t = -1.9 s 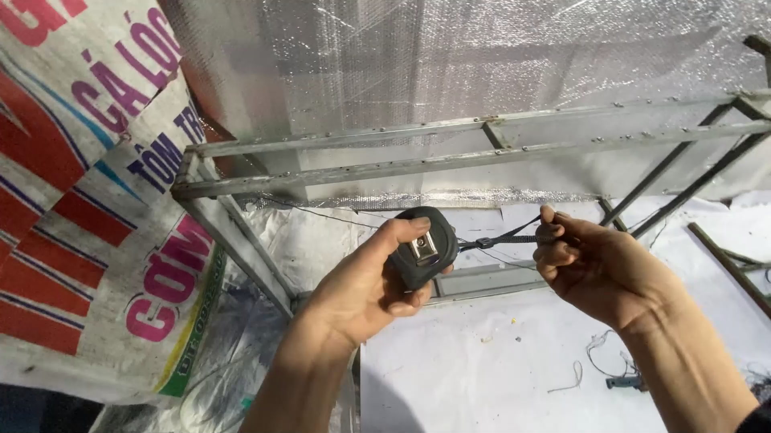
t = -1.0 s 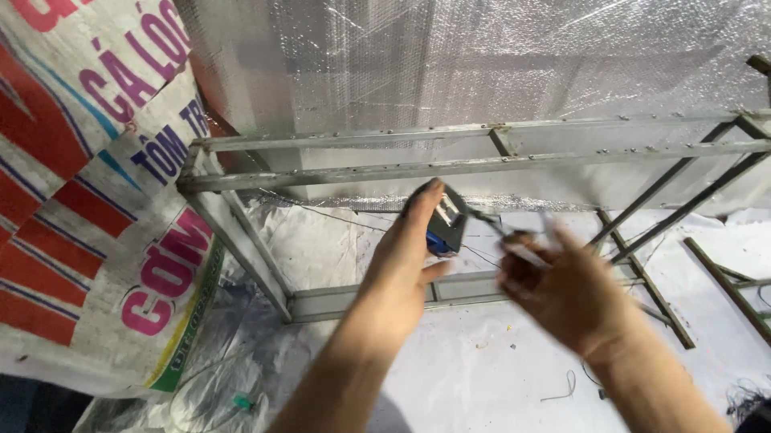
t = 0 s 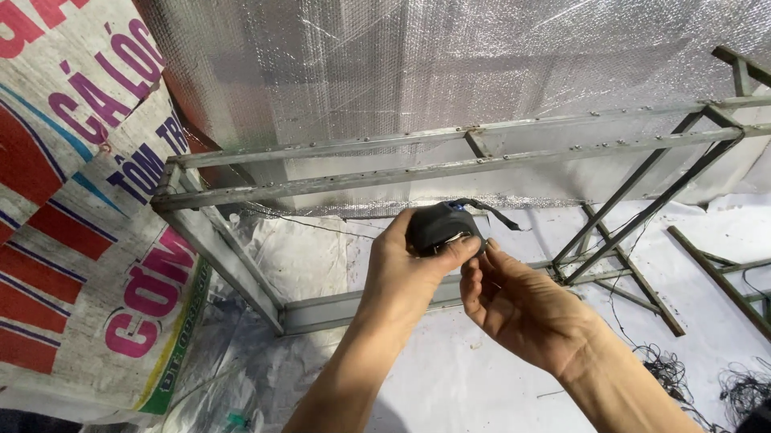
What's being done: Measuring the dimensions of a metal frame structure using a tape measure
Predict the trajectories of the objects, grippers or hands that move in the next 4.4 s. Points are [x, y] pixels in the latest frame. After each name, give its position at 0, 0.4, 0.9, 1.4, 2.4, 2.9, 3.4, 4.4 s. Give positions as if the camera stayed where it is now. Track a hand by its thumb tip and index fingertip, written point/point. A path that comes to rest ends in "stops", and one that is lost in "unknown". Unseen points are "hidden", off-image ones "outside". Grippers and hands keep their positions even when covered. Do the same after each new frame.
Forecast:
black and blue tape measure: [443, 231] [447, 246] [459, 255] [493, 217] [475, 237] [453, 249] [425, 265] [450, 288]
left hand: [472, 248]/[454, 221] [463, 259]/[448, 225] [438, 220]/[443, 225] [449, 215]/[455, 209] [485, 263]/[457, 236] [432, 269]/[435, 230] [441, 280]/[439, 242] [456, 312]/[453, 269]
right hand: [494, 245]/[478, 255] [493, 249]/[473, 251] [481, 244]/[459, 233] [495, 211]/[484, 203] [475, 275]/[476, 224] [465, 239]/[439, 242] [451, 296]/[427, 243] [474, 271]/[466, 286]

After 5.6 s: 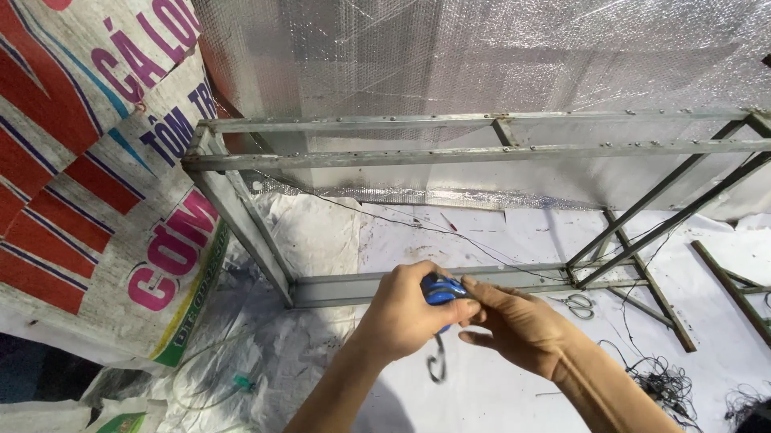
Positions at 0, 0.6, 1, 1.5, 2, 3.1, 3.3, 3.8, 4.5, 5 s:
black and blue tape measure: [443, 291] [443, 305] [430, 310] [353, 332] [392, 338] [608, 200] [624, 176] [642, 162] [647, 170] [656, 172]
left hand: [471, 312]/[452, 295] [448, 322]/[441, 297] [450, 325]/[438, 310] [365, 355]/[365, 338] [401, 353]/[399, 340] [671, 198]/[654, 179] [688, 167]/[672, 142] [698, 141]/[675, 123] [708, 145]/[685, 129] [719, 149]/[694, 135]
right hand: [471, 279]/[463, 299] [483, 273]/[483, 302] [485, 284]/[477, 299] [549, 289]/[535, 297] [583, 313]/[555, 314] outside/[770, 231] outside outside outside outside/[768, 190]

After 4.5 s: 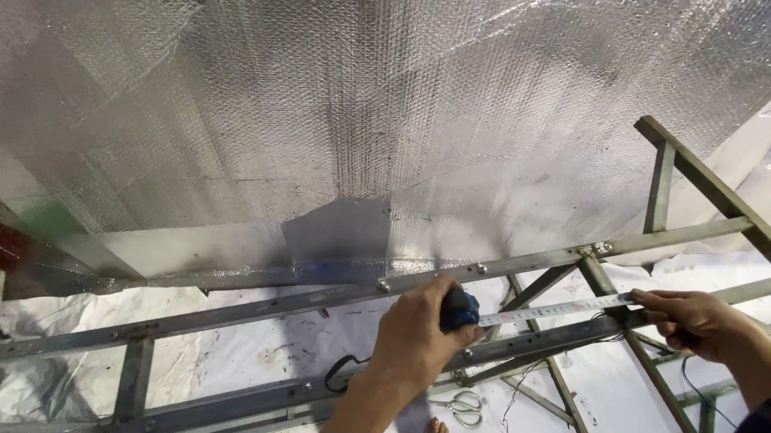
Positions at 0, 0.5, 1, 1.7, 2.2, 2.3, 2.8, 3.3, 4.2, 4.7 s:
black and blue tape measure: [459, 309] [470, 313] [461, 316] [440, 319] [415, 323] [411, 324] [358, 335] [312, 342] [304, 354] [285, 337]
left hand: [480, 336]/[458, 298] [499, 339]/[473, 305] [486, 340]/[464, 309] [460, 345]/[444, 309] [433, 349]/[419, 319] [428, 350]/[415, 321] [361, 366]/[354, 331] [310, 370]/[310, 336] [312, 377]/[313, 332] [271, 372]/[278, 320]
right hand: [643, 292]/[633, 307] [632, 305]/[627, 317] [636, 303]/[633, 310] [648, 302]/[648, 299] [609, 304]/[606, 279] [565, 320]/[558, 289] [428, 391]/[452, 327] [422, 394]/[436, 332] [426, 386]/[443, 320] [360, 405]/[353, 338]

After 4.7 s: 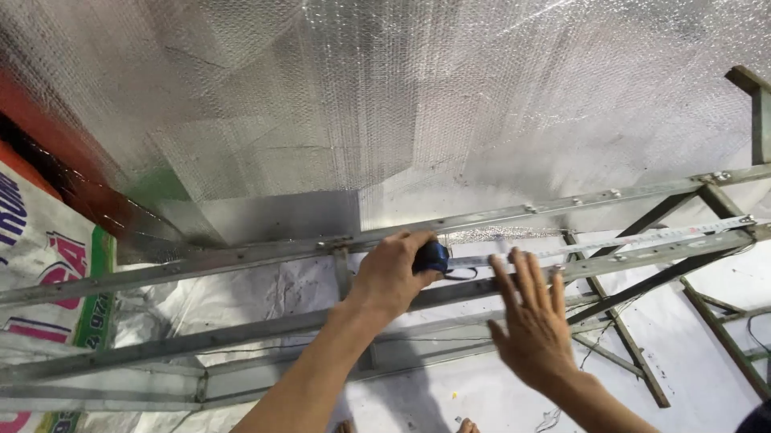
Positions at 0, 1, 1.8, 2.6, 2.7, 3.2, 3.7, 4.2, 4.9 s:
black and blue tape measure: [431, 257] [303, 274] [298, 280] [289, 284] [287, 283] [255, 285] [214, 293] [216, 285] [211, 285]
left hand: [434, 281]/[434, 238] [309, 296]/[310, 259] [307, 303]/[314, 265] [296, 302]/[297, 267] [292, 303]/[292, 264] [255, 304]/[261, 268] [204, 312]/[207, 276] [207, 308]/[202, 269] [213, 304]/[210, 269]
right hand: [491, 321]/[496, 257] [533, 301]/[538, 243] [392, 310]/[379, 242] [365, 336]/[336, 277] [365, 335]/[337, 275] [305, 351]/[293, 283] [295, 350]/[280, 283] [301, 349]/[286, 277] [308, 351]/[277, 286]

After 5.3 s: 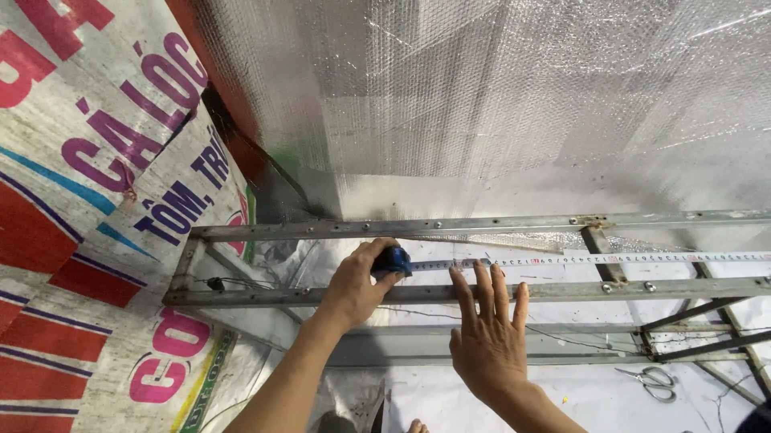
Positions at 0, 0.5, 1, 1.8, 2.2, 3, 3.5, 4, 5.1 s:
black and blue tape measure: [392, 261] [397, 261] [364, 262] [268, 259] [246, 261] [226, 251] [225, 245] [181, 234] [169, 251]
left hand: [398, 279]/[397, 249] [401, 279]/[399, 247] [362, 274]/[366, 247] [263, 272]/[269, 240] [237, 274]/[248, 245] [233, 266]/[244, 240] [222, 258]/[232, 230] [178, 254]/[191, 217] [170, 267]/[180, 237]
right hand: [461, 334]/[458, 272] [465, 330]/[460, 270] [459, 324]/[458, 261] [377, 324]/[379, 261] [384, 325]/[387, 265] [373, 321]/[378, 260] [301, 312]/[278, 241] [303, 304]/[283, 234] [249, 317]/[197, 253]

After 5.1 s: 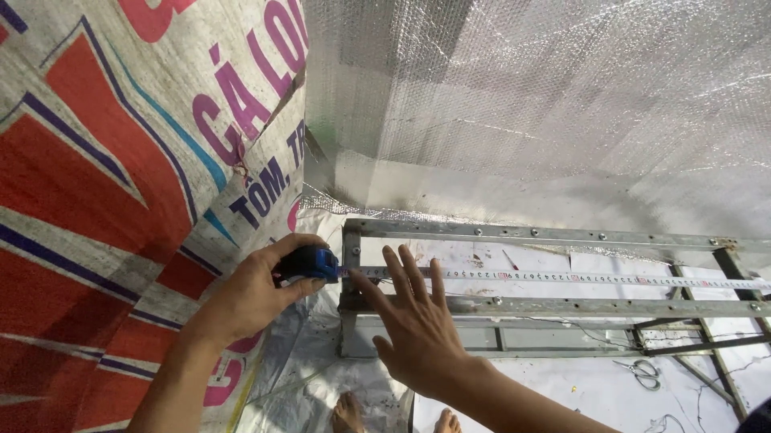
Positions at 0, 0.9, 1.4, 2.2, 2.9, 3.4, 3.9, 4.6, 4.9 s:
black and blue tape measure: [310, 265] [314, 259] [315, 260] [315, 258] [320, 249] stops
left hand: [320, 287]/[326, 249] [325, 281]/[331, 247] [329, 283]/[330, 246] [340, 263]/[339, 261] [347, 273]/[331, 250] [347, 272]/[335, 258] [348, 269]/[338, 261] [354, 267]/[336, 255] [355, 265]/[337, 255]
right hand: [388, 342]/[355, 272] [387, 334]/[356, 269] [388, 335]/[355, 270] [390, 339]/[355, 273] [399, 329]/[354, 268] [399, 328]/[355, 269] [402, 323]/[355, 265] [399, 272]/[391, 260] [400, 267]/[403, 283]

